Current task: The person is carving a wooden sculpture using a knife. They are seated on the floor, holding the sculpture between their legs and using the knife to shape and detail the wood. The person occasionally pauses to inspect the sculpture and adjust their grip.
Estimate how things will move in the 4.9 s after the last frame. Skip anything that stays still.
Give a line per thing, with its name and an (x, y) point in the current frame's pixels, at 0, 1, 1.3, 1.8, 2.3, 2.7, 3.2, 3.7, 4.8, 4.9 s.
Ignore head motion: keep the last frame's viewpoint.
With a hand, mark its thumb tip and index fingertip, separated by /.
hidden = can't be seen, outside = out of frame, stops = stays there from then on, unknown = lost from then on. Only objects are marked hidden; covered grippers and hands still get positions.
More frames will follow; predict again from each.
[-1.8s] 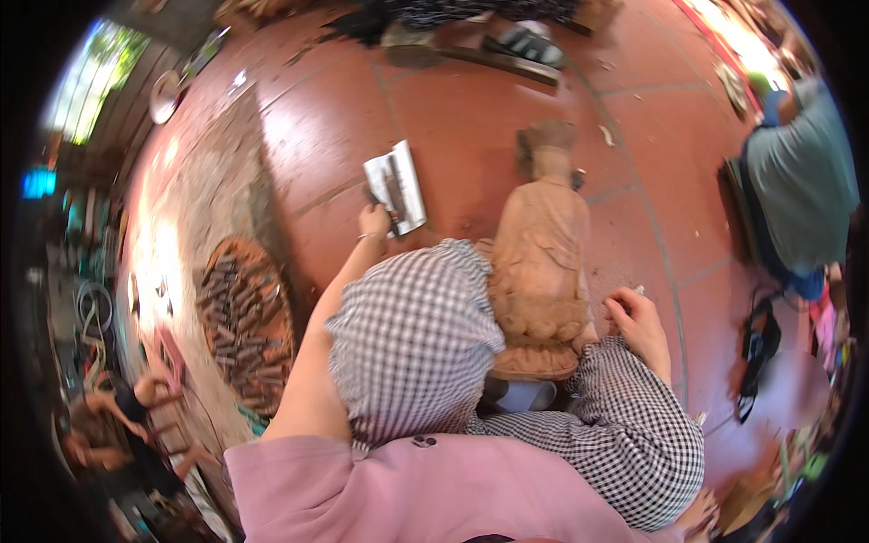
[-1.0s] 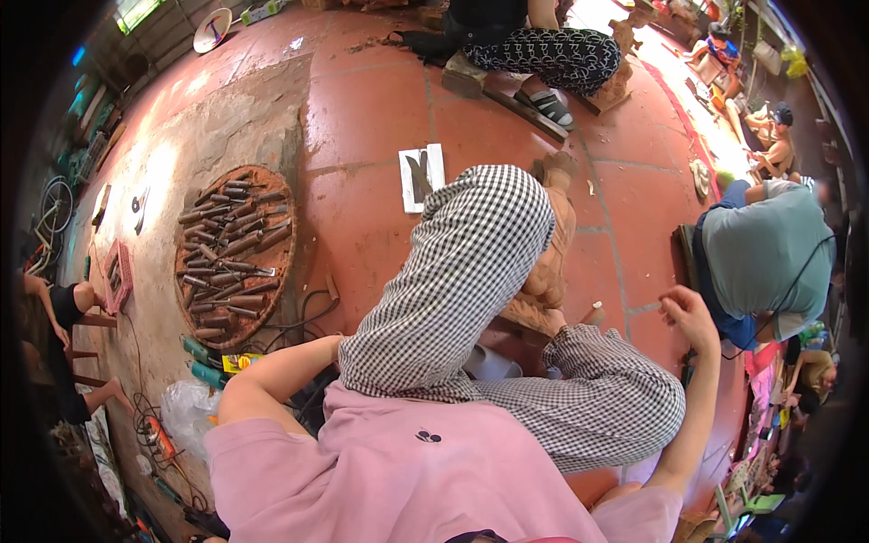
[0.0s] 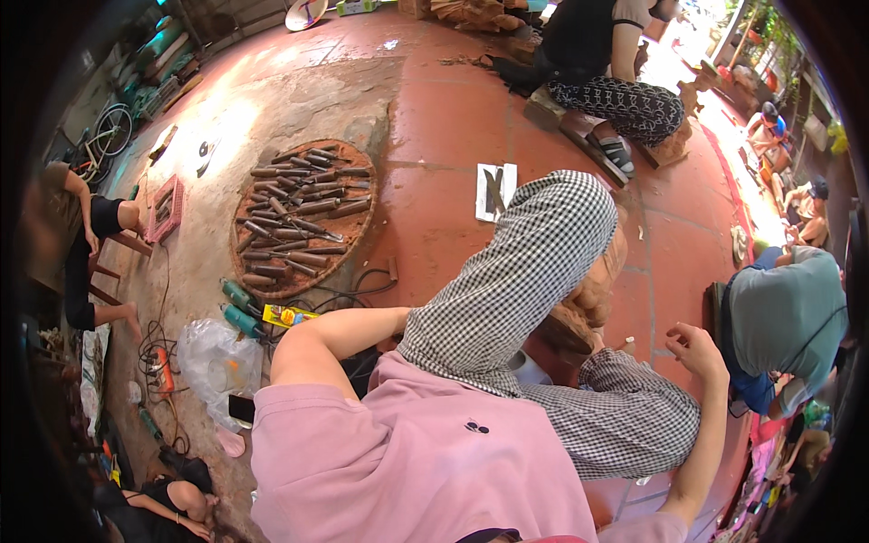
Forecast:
carved wooden Buddha statue: (602, 278) (601, 281) (607, 277) (604, 310) (603, 335) (601, 354) (606, 277) (608, 256) (595, 271) (596, 270)
small brown piece of sandpaper: (392, 269) (392, 269) (392, 269) (392, 269) (392, 269) (389, 266) (499, 152) (657, 209) (623, 232) (623, 231)
left hand: (456, 345)/(455, 344) (483, 308)/(483, 309) (482, 308)/(482, 310) (490, 297)/(488, 298) (482, 288)/(486, 287) (401, 274)/(391, 275) (501, 165)/(499, 161) (637, 226)/(638, 215) (589, 265)/(587, 242) (588, 265)/(587, 242)
right hand: (668, 345)/(670, 336) (596, 323)/(617, 310) (591, 317)/(619, 312) (604, 322)/(618, 314) (631, 310)/(642, 300) (622, 313)/(633, 303) (619, 308)/(619, 307) (644, 255)/(639, 245) (620, 258)/(623, 255) (618, 259)/(622, 256)

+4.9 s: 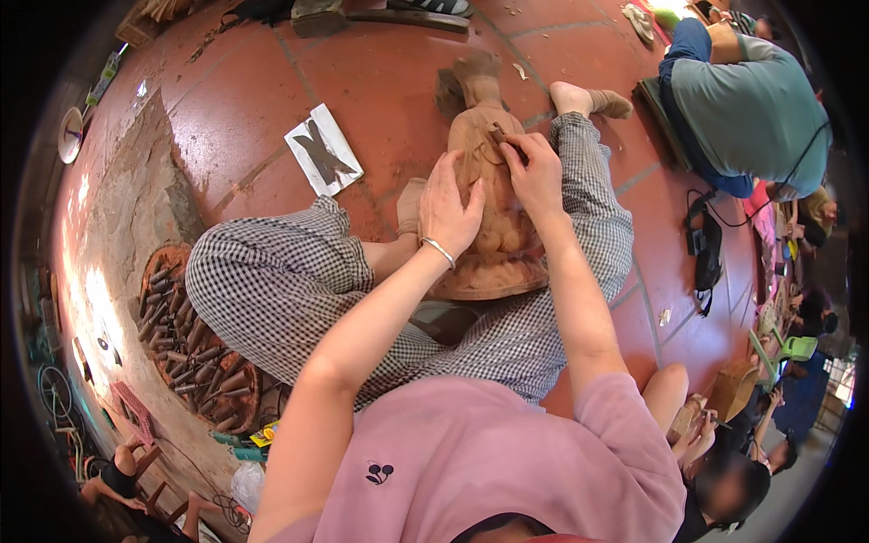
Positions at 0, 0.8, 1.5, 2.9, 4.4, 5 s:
small brown piece of sandpaper: (497, 134) (489, 127) (484, 125) (490, 131) (468, 106) (495, 139)
right hand: (511, 149)/(513, 141) (495, 143)/(495, 135) (497, 134)/(496, 132) (503, 134)/(510, 131) (484, 115)/(490, 113) (499, 143)/(507, 138)

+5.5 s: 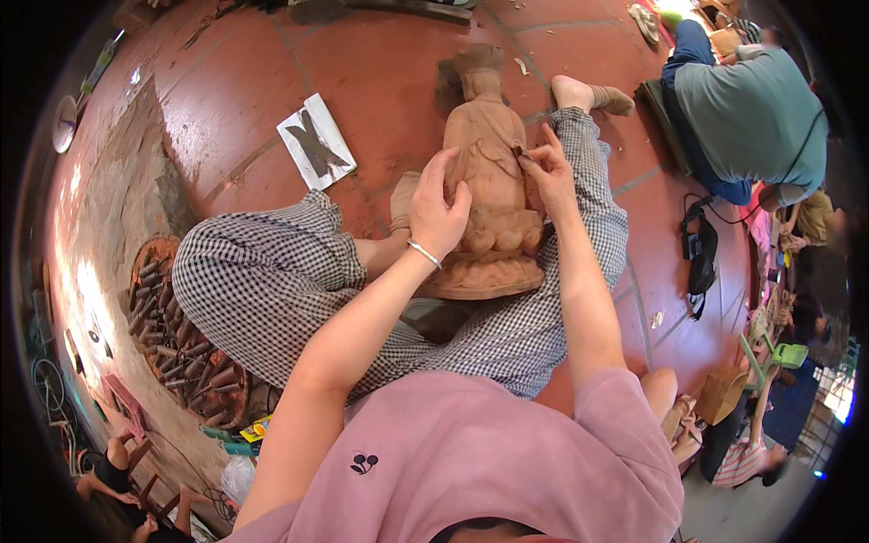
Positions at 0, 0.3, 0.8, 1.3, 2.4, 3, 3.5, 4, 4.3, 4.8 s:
carved wooden Buddha statue: (486, 182) (487, 179) (480, 180) (480, 178) (453, 183) stops
small brown piece of sandpaper: (520, 152) (489, 123) (488, 135) hidden hidden hidden hidden hidden hidden hidden
left hand: (462, 187)/(453, 153) (460, 186)/(451, 153) (452, 187)/(442, 155) (448, 181)/(443, 148) (430, 164)/(423, 133) (431, 167)/(424, 135) (444, 176)/(434, 143) stops
right hand: (518, 159)/(523, 156) (497, 131)/(503, 129) (490, 138)/(501, 124) (476, 132)/(487, 98) (447, 96)/(478, 94) (449, 95)/(480, 94) (452, 106)/(478, 98) (450, 106)/(479, 96) (451, 110)/(479, 100) (452, 101)/(479, 97)

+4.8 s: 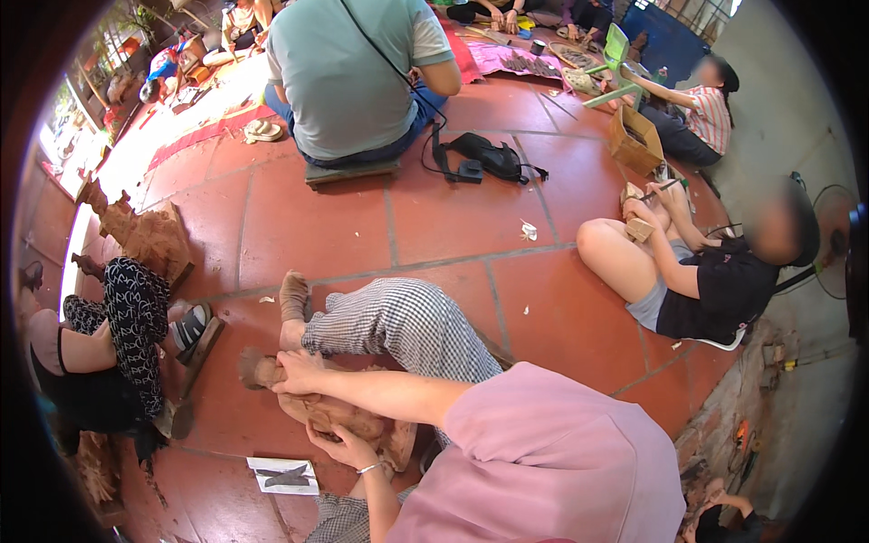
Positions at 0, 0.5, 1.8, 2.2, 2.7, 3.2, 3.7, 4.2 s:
left hand: (331, 424)/(307, 421) (330, 424)/(307, 421) (323, 422)/(299, 418) (316, 414)/(296, 408) (294, 388)/(279, 381) (280, 385)/(267, 380) (288, 390)/(273, 383) (288, 400)/(276, 391)
right hand: (277, 393)/(280, 364) (275, 391)/(279, 363) (284, 393)/(285, 382) (295, 395)/(297, 390) (305, 391)/(303, 387) (305, 390)/(306, 387) (325, 391)/(323, 383) (330, 383)/(327, 377)

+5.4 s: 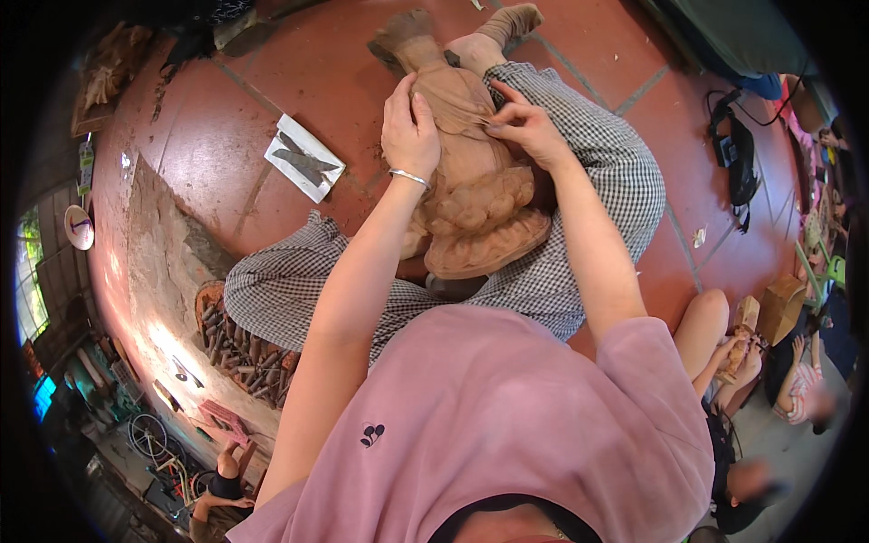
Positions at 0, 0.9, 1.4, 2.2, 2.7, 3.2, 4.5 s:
small brown piece of sandpaper: (482, 124) (462, 124) (465, 130) (448, 129) (447, 121) (464, 125) (467, 124)
right hand: (485, 130)/(486, 124) (472, 129)/(480, 123) (469, 134)/(480, 126) (454, 132)/(469, 124) (449, 125)/(466, 124) (464, 129)/(484, 131) (466, 132)/(482, 125)

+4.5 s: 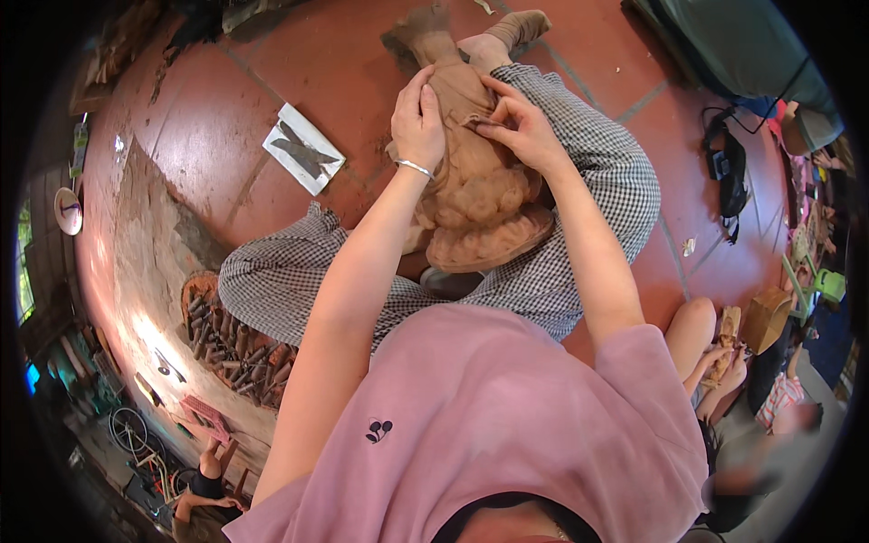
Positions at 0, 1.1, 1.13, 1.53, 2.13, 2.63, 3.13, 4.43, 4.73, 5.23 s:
carved wooden Buddha statue: (468, 156) (463, 152) (464, 152) (444, 149) (432, 152) (445, 149) stops
small brown piece of sandpaper: (474, 122) (471, 107) (470, 107) (466, 115) (425, 113) (491, 100) (468, 126) hidden hidden hidden
left hand: (425, 87)/(428, 70) (416, 84)/(417, 68) (415, 85)/(416, 68) (406, 94)/(400, 75) (392, 96)/(385, 78) (401, 90)/(394, 76) (416, 93)/(398, 82) (407, 93)/(412, 85) stops
right hand: (473, 129)/(489, 124) (470, 117)/(487, 112) (468, 116)/(484, 112) (465, 123)/(474, 114) (435, 119)/(445, 113) (492, 106)/(494, 96) (476, 133)/(476, 124) (466, 138)/(451, 127) (454, 134)/(439, 123) (447, 131)/(437, 122)

